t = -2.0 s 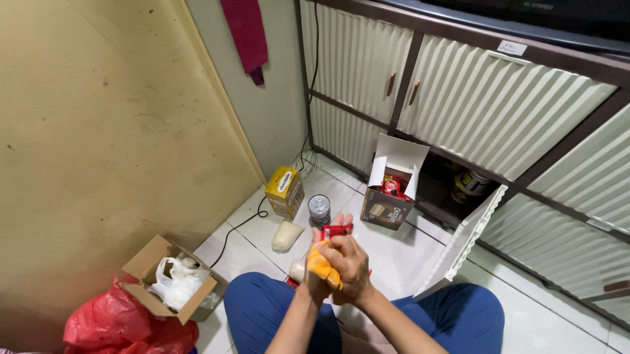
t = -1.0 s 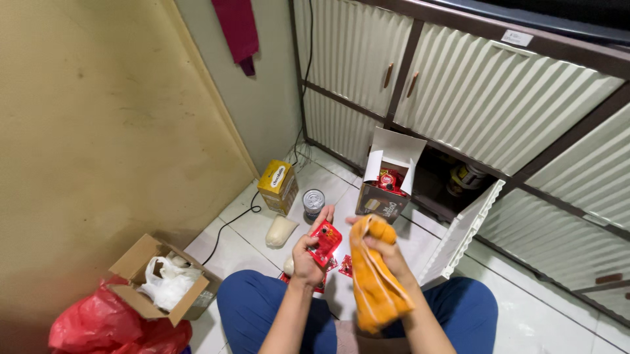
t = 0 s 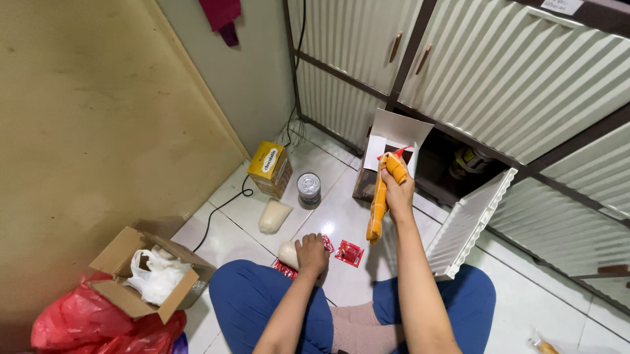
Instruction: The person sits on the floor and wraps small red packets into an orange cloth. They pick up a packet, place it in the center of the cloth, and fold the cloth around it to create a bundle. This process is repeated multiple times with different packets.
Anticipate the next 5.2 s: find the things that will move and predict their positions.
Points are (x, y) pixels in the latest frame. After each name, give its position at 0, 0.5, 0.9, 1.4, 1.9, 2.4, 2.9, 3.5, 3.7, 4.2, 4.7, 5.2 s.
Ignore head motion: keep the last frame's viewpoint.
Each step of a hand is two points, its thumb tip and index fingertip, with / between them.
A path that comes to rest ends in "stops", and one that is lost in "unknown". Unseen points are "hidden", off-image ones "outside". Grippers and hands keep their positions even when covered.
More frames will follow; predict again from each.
orange striped cloth: (382, 195) (384, 203) (384, 216) (326, 260) (330, 251) (335, 261) (329, 229) (357, 209) (334, 257) (326, 258) (359, 258) (352, 261)
small red packet: (396, 154) (393, 164) (390, 166) hidden hidden hidden hidden hidden hidden hidden hidden hidden
small red packet: (326, 244) (325, 248) (327, 240) (334, 220) (328, 213) (317, 222) (322, 239) (334, 245) (315, 233) (333, 223) (317, 230) (335, 210)
left hand: (326, 253)/(319, 236) (324, 255)/(317, 241) (331, 231)/(326, 232) (284, 217)/(334, 197) (291, 232)/(329, 206) (257, 232)/(309, 198) (290, 241)/(335, 215) (331, 249)/(332, 207) (305, 227)/(315, 195) (276, 231)/(323, 198) (312, 229)/(309, 191) (310, 215)/(326, 196)
right hand: (383, 171)/(387, 156) (385, 179)/(394, 164) (388, 191)/(392, 183) (327, 248)/(328, 231) (325, 238)/(327, 220) (328, 253)/(326, 234) (323, 224)/(326, 204) (354, 206)/(357, 186) (330, 247)/(334, 231) (320, 252)/(329, 233) (352, 228)/(346, 210) (342, 255)/(342, 231)

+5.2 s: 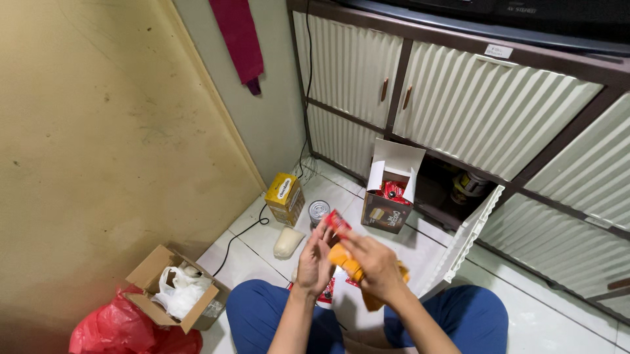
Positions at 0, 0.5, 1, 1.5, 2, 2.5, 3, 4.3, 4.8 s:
orange striped cloth: (352, 267) (328, 271) (328, 265) (332, 252) (379, 284) (383, 235) (382, 259) (342, 246) (329, 258)
small red packet: (338, 224) (337, 236) (339, 232) (334, 228) (348, 237) (393, 193) (395, 194) hidden hidden
small red packet: (352, 280) (352, 280) (352, 280) (352, 280) (352, 280) (352, 280) hidden (338, 223) (336, 229)
left hand: (316, 229)/(331, 214) (290, 234)/(332, 213) (290, 240)/(330, 217) (317, 240)/(335, 225) (346, 233)/(347, 220) (336, 256)/(334, 249) (366, 277)/(369, 263) (295, 238)/(343, 218) (296, 245)/(328, 215)
right hand: (344, 262)/(343, 241) (327, 269)/(330, 251) (320, 257)/(329, 241) (329, 249)/(333, 233) (367, 257)/(361, 245) (384, 213)/(393, 198) (381, 237)/(387, 223) (336, 239)/(342, 225) (327, 251)/(332, 234)

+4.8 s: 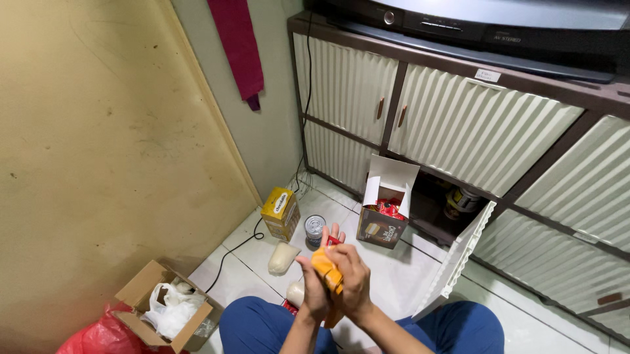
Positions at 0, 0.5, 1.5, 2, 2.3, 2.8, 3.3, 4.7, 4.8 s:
orange striped cloth: (328, 271) (327, 282) (329, 256) (336, 248) (320, 289) (324, 279) (353, 296) (324, 274) (323, 260)
small red packet: (334, 242) (316, 248) (324, 268) (328, 275) (315, 254) (314, 259) (328, 263) (330, 246) (329, 250)
left hand: (295, 258)/(326, 228) (266, 255)/(306, 221) (288, 261)/(333, 237) (294, 255)/(329, 235) (270, 249)/(306, 219) (271, 252)/(309, 223) (313, 250)/(315, 222) (312, 246)/(332, 223) (324, 251)/(339, 230)
right hand: (326, 264)/(331, 247) (321, 275)/(324, 260) (324, 251)/(330, 235) (333, 243)/(337, 228) (317, 281)/(318, 265) (323, 275)/(327, 259) (350, 264)/(344, 248) (322, 278)/(322, 261) (322, 266)/(322, 249)

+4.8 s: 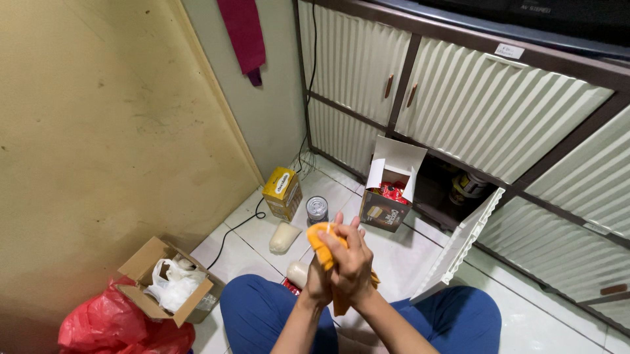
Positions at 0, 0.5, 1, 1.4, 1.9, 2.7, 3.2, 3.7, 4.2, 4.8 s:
orange striped cloth: (325, 246) (336, 240) (341, 242) (387, 292) (382, 235) (348, 315) (364, 306) (359, 283) (323, 262) (320, 260)
small red packet: (332, 236) (329, 251) (330, 242) (351, 229) (392, 188) stops
small red packet: hidden hidden hidden hidden hidden hidden (322, 272) (317, 259) (330, 233) (333, 226)
bunch of red packets: (291, 286) (291, 286) (291, 286) (291, 286) (291, 286) (315, 265) (339, 247) stops
small bag of white grains: (297, 272) (297, 272) (297, 272) (297, 272) (297, 272) (303, 268) (333, 244) stops
left hand: (326, 237)/(342, 215) (324, 236)/(349, 225) (327, 233)/(343, 219) (342, 217)/(360, 211) (331, 238)/(326, 230) (306, 260)/(284, 275) (322, 267)/(309, 263) (316, 257)/(317, 263) (295, 232)/(326, 216) (280, 239)/(327, 211)
right hand: (324, 252)/(324, 235) (331, 236)/(335, 215) (342, 243)/(342, 217) (376, 271)/(367, 240) (383, 218)/(390, 196) (332, 292)/(322, 290) (353, 278)/(351, 279) (357, 258)/(356, 244) (330, 266)/(324, 248) (320, 262)/(319, 243)

